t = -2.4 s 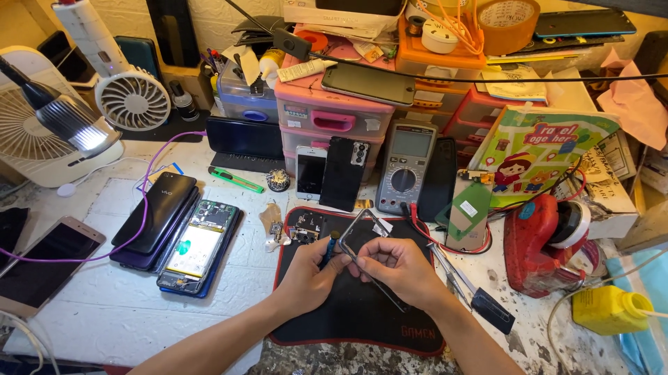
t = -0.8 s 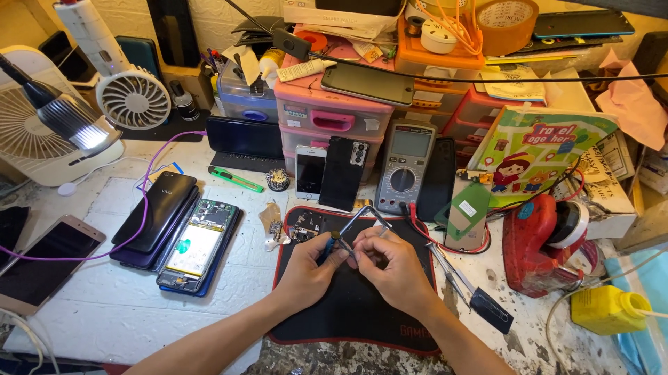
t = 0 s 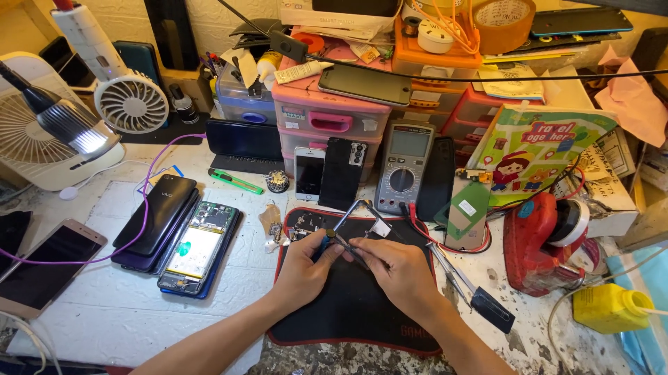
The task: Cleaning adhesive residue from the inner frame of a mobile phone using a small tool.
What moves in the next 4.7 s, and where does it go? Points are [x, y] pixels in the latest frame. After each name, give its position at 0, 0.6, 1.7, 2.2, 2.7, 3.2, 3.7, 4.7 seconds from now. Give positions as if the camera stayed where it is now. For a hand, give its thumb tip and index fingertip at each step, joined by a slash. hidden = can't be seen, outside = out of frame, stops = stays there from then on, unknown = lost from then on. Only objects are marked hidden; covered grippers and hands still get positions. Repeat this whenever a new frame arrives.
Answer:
thin dark phone inner frame: [384, 246] [386, 246] [383, 244] [382, 240] [395, 234] [387, 240] [382, 243] [379, 242]
small blue and black screwdriver: [323, 245] [327, 250] [324, 246] [320, 240] [308, 240] [328, 271] stops
left hand: [342, 244]/[349, 255] [345, 249]/[349, 251] [344, 247]/[350, 253] [340, 241]/[345, 249] [313, 230]/[333, 224] [344, 259]/[339, 247] [346, 257]/[342, 256] [342, 254]/[340, 256]
right hand: [361, 255]/[352, 241] [358, 253]/[356, 246] [368, 245]/[366, 244] [368, 245]/[363, 245] [369, 240]/[361, 237] [363, 244]/[352, 236] [358, 248]/[346, 241] [356, 249]/[344, 241]

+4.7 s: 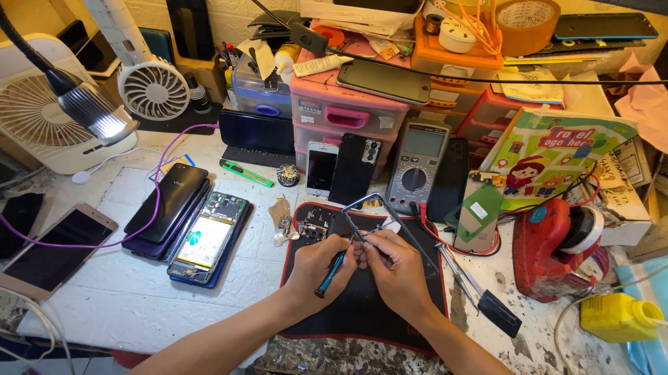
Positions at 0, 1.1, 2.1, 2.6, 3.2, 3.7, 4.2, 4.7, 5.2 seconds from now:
thin dark phone inner frame: [390, 241] [395, 237] [389, 242] [388, 242] [389, 242] [389, 242] [391, 235] [377, 236] [379, 240]
small blue and black screwdriver: [335, 267] [337, 275] [336, 272] [333, 269] [335, 270] [337, 270] [322, 247] [326, 251] [330, 260]
left hand: [353, 251]/[351, 253] [357, 257]/[353, 261] [355, 254]/[343, 265] [352, 252]/[346, 260] [354, 254]/[346, 263] [355, 255]/[346, 263] [350, 236]/[352, 237] [354, 241]/[357, 248] [354, 247]/[352, 257]

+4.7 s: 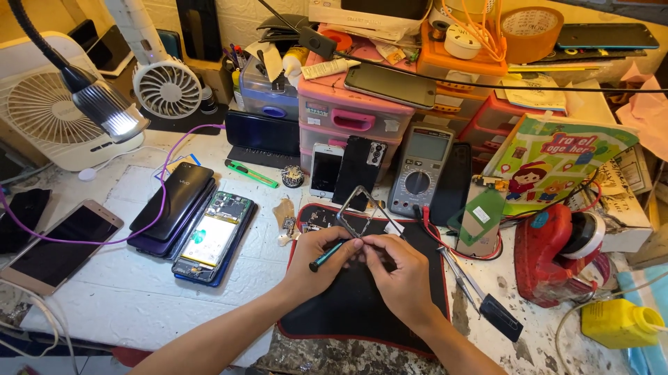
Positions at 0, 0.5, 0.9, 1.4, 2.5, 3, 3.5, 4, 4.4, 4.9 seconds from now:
thin dark phone inner frame: [382, 237] [384, 241] [380, 243] [379, 242] [387, 268] [393, 273] [380, 276] [380, 282] [375, 287] [371, 287]
small blue and black screwdriver: [332, 251] [335, 260] [338, 265] [336, 262] [323, 251] [328, 250] [319, 238] [323, 249] [329, 251] [329, 250]
left hand: [359, 242]/[362, 249] [360, 248]/[358, 258] [357, 250]/[360, 257] [357, 248]/[354, 259] [353, 248]/[351, 263] [356, 248]/[364, 255] [349, 233]/[349, 242] [345, 234]/[347, 222] [357, 242]/[358, 246] [356, 239]/[354, 249]
right hand: [365, 248]/[361, 241] [369, 248]/[365, 241] [369, 251]/[364, 243] [368, 244]/[365, 246] [409, 229]/[412, 238] [398, 239]/[392, 232] [382, 252]/[374, 243] [390, 233]/[377, 222] [383, 238]/[370, 228] [379, 240]/[365, 232]

